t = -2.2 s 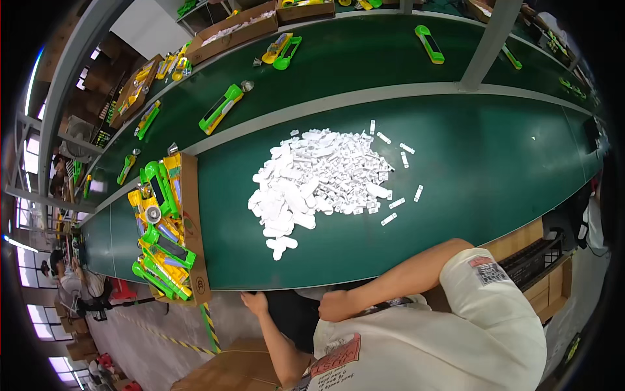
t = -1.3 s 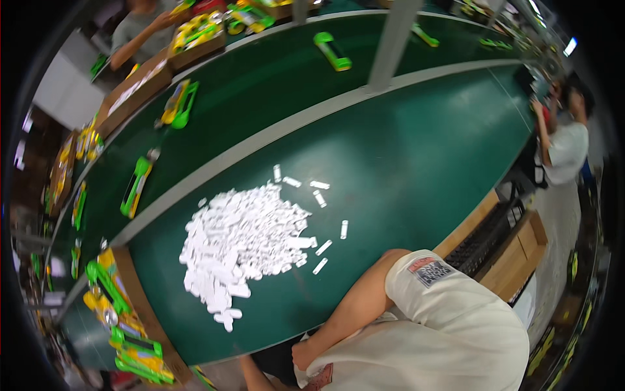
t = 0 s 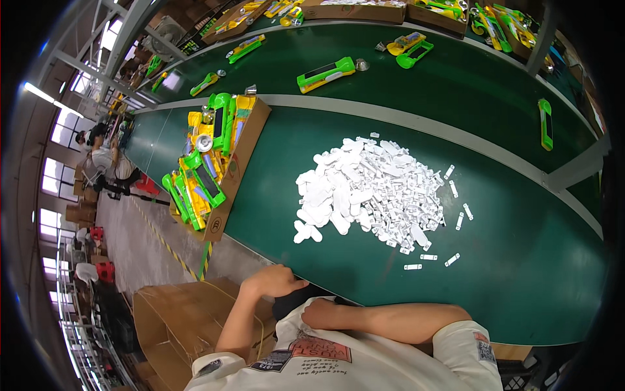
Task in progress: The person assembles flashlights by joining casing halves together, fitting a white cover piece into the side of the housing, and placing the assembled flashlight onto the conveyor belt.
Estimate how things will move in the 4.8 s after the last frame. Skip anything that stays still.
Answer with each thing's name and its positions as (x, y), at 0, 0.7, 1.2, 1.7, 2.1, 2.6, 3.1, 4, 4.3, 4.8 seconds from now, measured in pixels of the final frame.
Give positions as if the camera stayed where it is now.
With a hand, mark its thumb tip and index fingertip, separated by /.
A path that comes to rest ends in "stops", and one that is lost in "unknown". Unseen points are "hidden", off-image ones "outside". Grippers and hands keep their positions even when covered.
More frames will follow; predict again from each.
green and yellow flashlight casing: (326, 74) (338, 74) (343, 70) (313, 79) (278, 141) stops
left hand: (308, 283)/(287, 289) (337, 73)/(329, 55) (348, 81)/(338, 58) (321, 88)/(312, 69) (288, 146)/(277, 132) (379, 54)/(361, 31) (438, 60)/(418, 29) (435, 57)/(417, 41) (436, 53)/(417, 43) (434, 40)/(427, 47)
right hand: (312, 321)/(315, 320) (306, 317)/(307, 313) (302, 310)/(303, 309) (305, 316)/(304, 312) (308, 318)/(309, 312) (287, 314)/(286, 308) (284, 303)/(285, 295) (277, 300)/(280, 296) (276, 300)/(279, 297) (272, 294)/(275, 292)

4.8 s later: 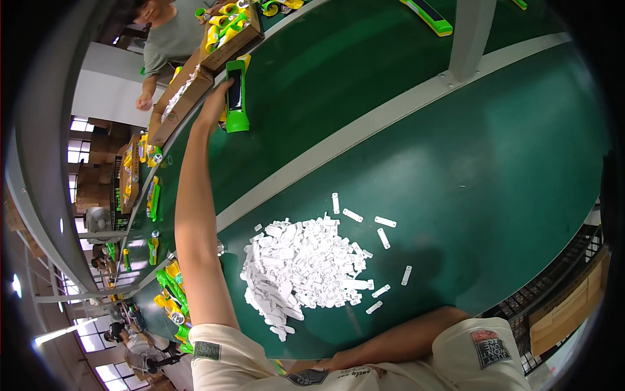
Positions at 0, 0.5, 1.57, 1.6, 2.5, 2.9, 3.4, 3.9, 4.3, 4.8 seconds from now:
green and yellow flashlight casing: (236, 95) (200, 190) (263, 309) (278, 295) (292, 289) (314, 316) (324, 327) (321, 339) stops
left hand: (233, 81)/(239, 88) (180, 182)/(215, 162) (253, 325)/(253, 286) (266, 326)/(261, 288) (290, 304)/(245, 285) (289, 315)/(282, 295) (282, 333)/(291, 313) (286, 339)/(297, 323) (288, 340)/(299, 325) (287, 343)/(301, 328)
right hand: (312, 370)/(315, 366) (324, 374)/(328, 369) (295, 270)/(284, 293) (295, 266)/(280, 292) (302, 288)/(289, 278) (317, 325)/(307, 307) (342, 320)/(325, 321) (325, 340)/(319, 329) (333, 335)/(327, 328) (335, 336)/(328, 330)

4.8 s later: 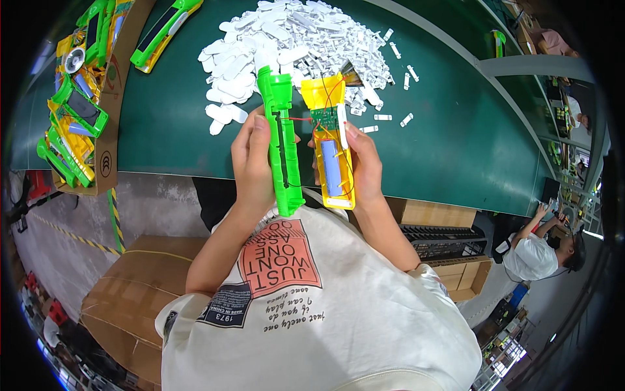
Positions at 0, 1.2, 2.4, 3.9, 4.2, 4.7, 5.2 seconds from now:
green and yellow flashlight casing: (306, 141) (314, 139) (321, 139) stops
left hand: (261, 117)/(284, 109) (325, 158)/(305, 108) (330, 153)/(305, 104) (309, 136)/(304, 106) (311, 139)/(299, 107) (315, 144)/(298, 108) (316, 142)/(300, 107)
right hand: (351, 126)/(317, 129) (336, 123)/(325, 115) (336, 126)/(330, 115) (326, 134)/(326, 117) (320, 138)/(324, 123) (320, 138)/(324, 124) (318, 134)/(320, 126)

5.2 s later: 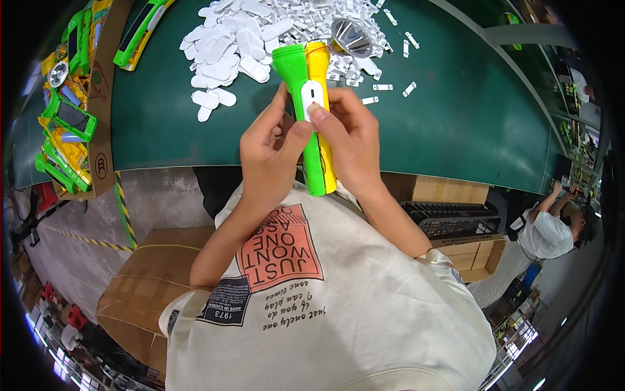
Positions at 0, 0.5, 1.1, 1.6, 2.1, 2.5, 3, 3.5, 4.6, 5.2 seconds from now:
left hand: (308, 118)/(288, 82) (291, 103)/(286, 77) stops
right hand: (308, 109)/(310, 100) (308, 129)/(307, 92) (314, 159)/(303, 87) (313, 159)/(303, 89) (314, 159)/(306, 91) (310, 159)/(305, 91) (312, 160)/(311, 84) (321, 165)/(310, 89) (316, 162)/(312, 91) (312, 159)/(319, 87)

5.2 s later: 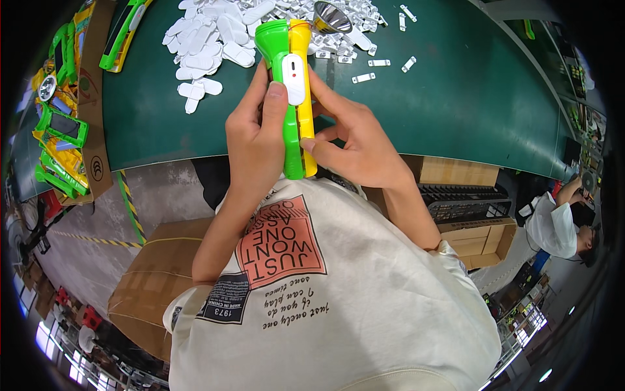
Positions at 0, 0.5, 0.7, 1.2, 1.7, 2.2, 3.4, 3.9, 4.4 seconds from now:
green and yellow flashlight casing: (293, 98) (296, 99) (295, 97) (291, 98) (286, 98) (310, 98) (325, 106) (343, 113) (362, 102)
left hand: (279, 85)/(272, 60) (289, 89)/(269, 58) (289, 90)/(266, 56) (282, 88)/(265, 60) (262, 88)/(261, 57) (276, 105)/(265, 63) (305, 127)/(299, 98) (307, 131)/(303, 102) (197, 100)/(188, 87)
right hand: (303, 143)/(306, 66) (307, 153)/(311, 65) (308, 155)/(311, 66) (306, 147)/(305, 68) (299, 149)/(300, 67) (323, 107)/(299, 79) (364, 79)/(296, 109) (374, 93)/(313, 106) (394, 87)/(331, 85)

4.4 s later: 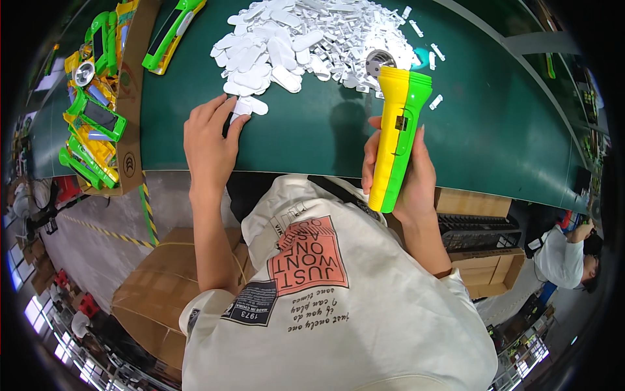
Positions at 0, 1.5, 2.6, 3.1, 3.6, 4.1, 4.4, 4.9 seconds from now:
green and yellow flashlight casing: (396, 138) (362, 141) (397, 156) (387, 152) (363, 149) stops
white oval cover piece: (237, 107) (341, 157) (339, 147) (355, 150) (349, 144) (357, 143) (356, 142) (350, 144)
left hand: (241, 116)/(234, 102) (334, 156)/(339, 153) (326, 146)/(333, 143) (350, 158)/(346, 138) (348, 151)/(335, 122) (352, 151)/(351, 115) (353, 150)/(353, 116) (346, 151)/(343, 120)
right hand: (425, 127)/(370, 120) (351, 180)/(350, 131) (412, 186)/(357, 148) (406, 191)/(354, 148) (349, 180)/(348, 138) (349, 180)/(349, 141) (348, 180)/(348, 140) (344, 178)/(349, 139)

